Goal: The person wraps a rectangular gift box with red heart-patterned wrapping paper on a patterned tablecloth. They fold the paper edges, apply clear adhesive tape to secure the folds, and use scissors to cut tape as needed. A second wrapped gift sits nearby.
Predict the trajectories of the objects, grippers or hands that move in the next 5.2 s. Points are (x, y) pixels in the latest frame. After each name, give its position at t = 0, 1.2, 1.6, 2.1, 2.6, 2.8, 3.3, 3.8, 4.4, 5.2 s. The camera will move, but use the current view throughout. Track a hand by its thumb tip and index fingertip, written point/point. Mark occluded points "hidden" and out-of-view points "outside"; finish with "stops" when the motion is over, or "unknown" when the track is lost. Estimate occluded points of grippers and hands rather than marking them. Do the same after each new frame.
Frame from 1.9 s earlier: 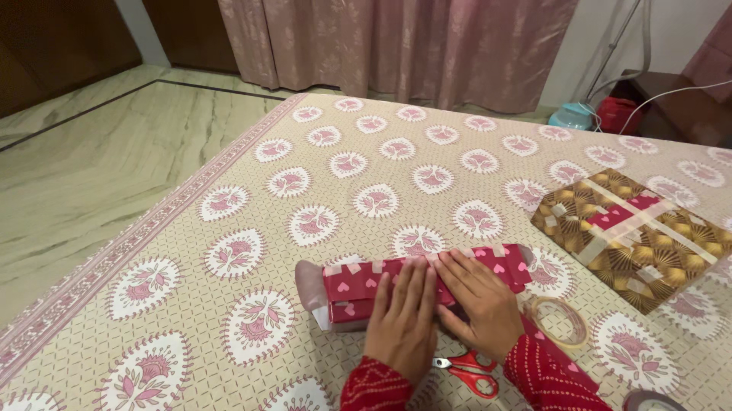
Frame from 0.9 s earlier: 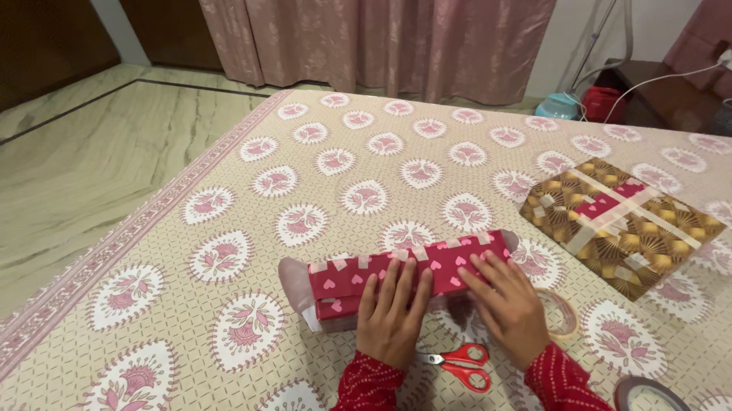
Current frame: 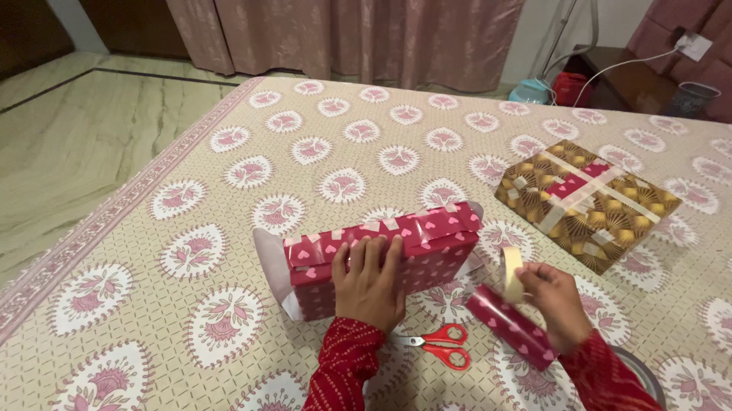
cream masking tape roll: (512, 275) (415, 286) (427, 285) (405, 221) stops
left hand: (396, 282)/(395, 237) (421, 302)/(392, 237) (423, 319)/(387, 238) (403, 287)/(376, 235) (406, 258)/(398, 249) (406, 258)/(399, 250) (406, 258)/(399, 248) (406, 257)/(400, 247) stops
right hand: (518, 271)/(511, 276) (439, 271)/(439, 273) (450, 282)/(452, 270) (430, 231)/(432, 209) (416, 232)/(413, 212) (419, 230)/(418, 218) (410, 230)/(418, 212) (411, 211)/(410, 204) (409, 220)/(419, 212) (414, 223)/(419, 211)

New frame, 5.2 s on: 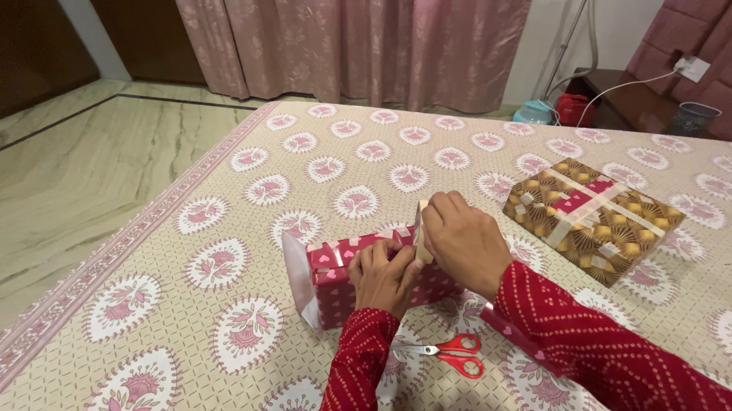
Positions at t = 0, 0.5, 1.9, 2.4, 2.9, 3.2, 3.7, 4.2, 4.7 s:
cream masking tape roll: (422, 233) (424, 232) (435, 230) (448, 330) (436, 325) (430, 315) (423, 311) (427, 308) (428, 302)
red-handled scissors: (445, 353) (445, 353) (445, 353) (445, 353) (445, 353) (445, 353) (445, 353) (449, 358) (480, 354)
left hand: (420, 261)/(413, 260) (421, 263)/(413, 258) (421, 267)/(416, 245) (443, 297)/(428, 261) (443, 313)/(423, 300) (439, 314)/(425, 300) (427, 313)/(420, 298) (426, 313)/(418, 302) (427, 301)/(413, 297)
right hand: (430, 232)/(435, 221) (436, 207)/(438, 208) (457, 209)/(461, 210) (464, 296)/(458, 284) (457, 290)/(462, 278) (462, 285)/(470, 272) (458, 290)/(457, 284) (475, 363)/(470, 354) (512, 367)/(512, 359)

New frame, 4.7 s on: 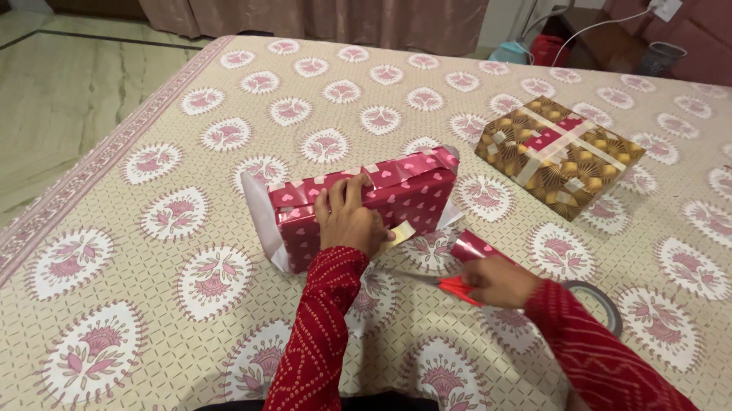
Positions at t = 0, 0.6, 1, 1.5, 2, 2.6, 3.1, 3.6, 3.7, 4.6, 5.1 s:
cream masking tape roll: (395, 237) (391, 231) (389, 232) (389, 233) (390, 232) (387, 234) (389, 235) (390, 232) (390, 234) (400, 273) (400, 273)
red-handled scissors: (444, 283) (469, 274) (446, 269) (444, 270) (444, 270) (461, 278) (461, 305) (466, 290) stops
small cut piece of tape: hidden hidden hidden hidden hidden hidden (408, 284) (407, 280) (406, 281) (446, 187) (403, 164)
left hand: (394, 236)/(380, 233) (393, 230)/(379, 233) (390, 233)/(375, 237) (391, 230)/(377, 234) (391, 229)/(378, 233) (386, 227)/(375, 232) (389, 232)/(378, 238) (390, 232)/(378, 236) (390, 230)/(378, 236) (343, 212)/(368, 168) (359, 211)/(376, 179)
right hand: (473, 294)/(473, 287) (479, 299)/(487, 297) (450, 297)/(470, 292) (447, 296)/(466, 293) (450, 293)/(470, 291) (482, 296)/(487, 289) (491, 304)/(487, 303) (413, 280)/(417, 275) (406, 282)/(416, 271) (446, 193)/(443, 190) (407, 166)/(407, 160)

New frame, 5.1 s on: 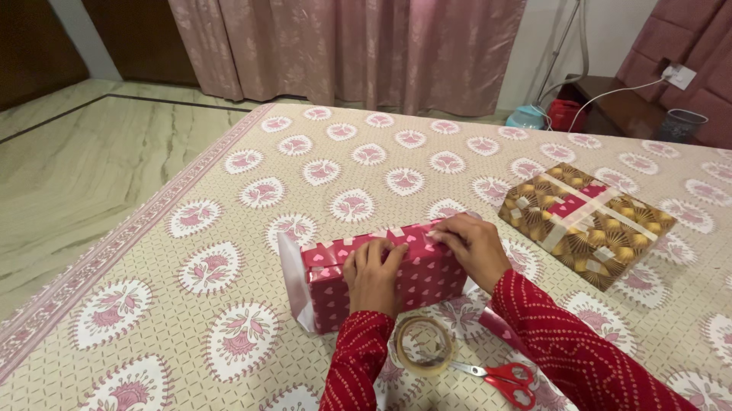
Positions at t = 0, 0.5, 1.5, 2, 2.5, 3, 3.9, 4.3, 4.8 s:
small cut piece of tape: (433, 237) (448, 229) (474, 212) (478, 226) (487, 229) (480, 238) (479, 243) (481, 247) (479, 249)
left hand: (387, 275)/(405, 246) (404, 276)/(413, 243) (418, 276)/(438, 246) (443, 279)/(449, 254) (457, 277)/(469, 244) (455, 274)/(465, 245) (457, 271)/(462, 244) stops
right hand: (436, 235)/(435, 229) (445, 236)/(443, 230) (475, 216)/(473, 212) (481, 233)/(476, 228) (494, 235)/(485, 229) (484, 247)/(475, 238) (515, 272)/(474, 244) (486, 248)/(479, 241) (479, 258)/(471, 245)

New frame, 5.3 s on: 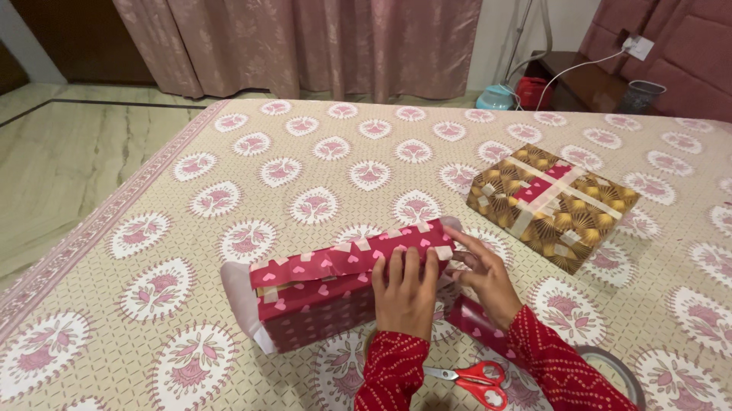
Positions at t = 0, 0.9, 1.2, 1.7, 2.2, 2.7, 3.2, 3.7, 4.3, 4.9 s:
cream masking tape roll: (372, 345) (372, 345) (372, 345) (395, 369) (403, 374) (420, 395) (406, 409) (404, 401) outside (392, 410)
left hand: (422, 279)/(427, 250) (317, 307)/(327, 261) (347, 319)/(356, 279) (409, 386)/(398, 361) (411, 387)/(409, 366) (430, 395)/(411, 357) (419, 382)/(420, 353) (419, 398)/(418, 356) (397, 365)/(394, 362) (392, 375)/(387, 365)
right hand: (454, 274)/(446, 236) (449, 270)/(454, 230) (479, 290)/(478, 263) (471, 355)/(457, 342) (439, 354)/(433, 342) (441, 357)/(446, 350) (428, 363)/(436, 359) (421, 354)/(430, 352) (423, 353)/(418, 350) (412, 389)/(402, 363)

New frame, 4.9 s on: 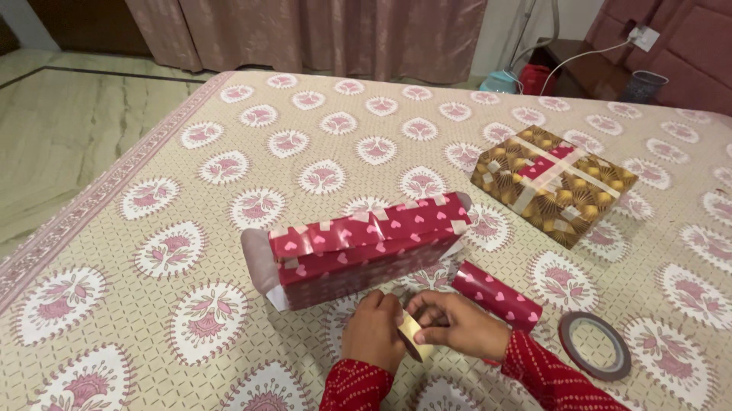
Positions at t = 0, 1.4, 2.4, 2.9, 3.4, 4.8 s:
cream masking tape roll: (411, 336) (401, 332) (391, 308) (391, 300) (392, 303) (414, 329)
red-handled scissors: hidden (495, 316) (481, 294) (473, 284) (460, 277) (473, 292)
left hand: (398, 327)/(394, 318) (387, 310)/(388, 305) (379, 289)/(380, 287) (382, 278)/(385, 277) (381, 277)/(386, 271) (378, 269)/(384, 266)
right hand: (416, 340)/(407, 318) (527, 336)/(526, 330) (512, 315)/(513, 298) (503, 306)/(498, 280) (498, 290)/(489, 265) (503, 299)/(494, 283)

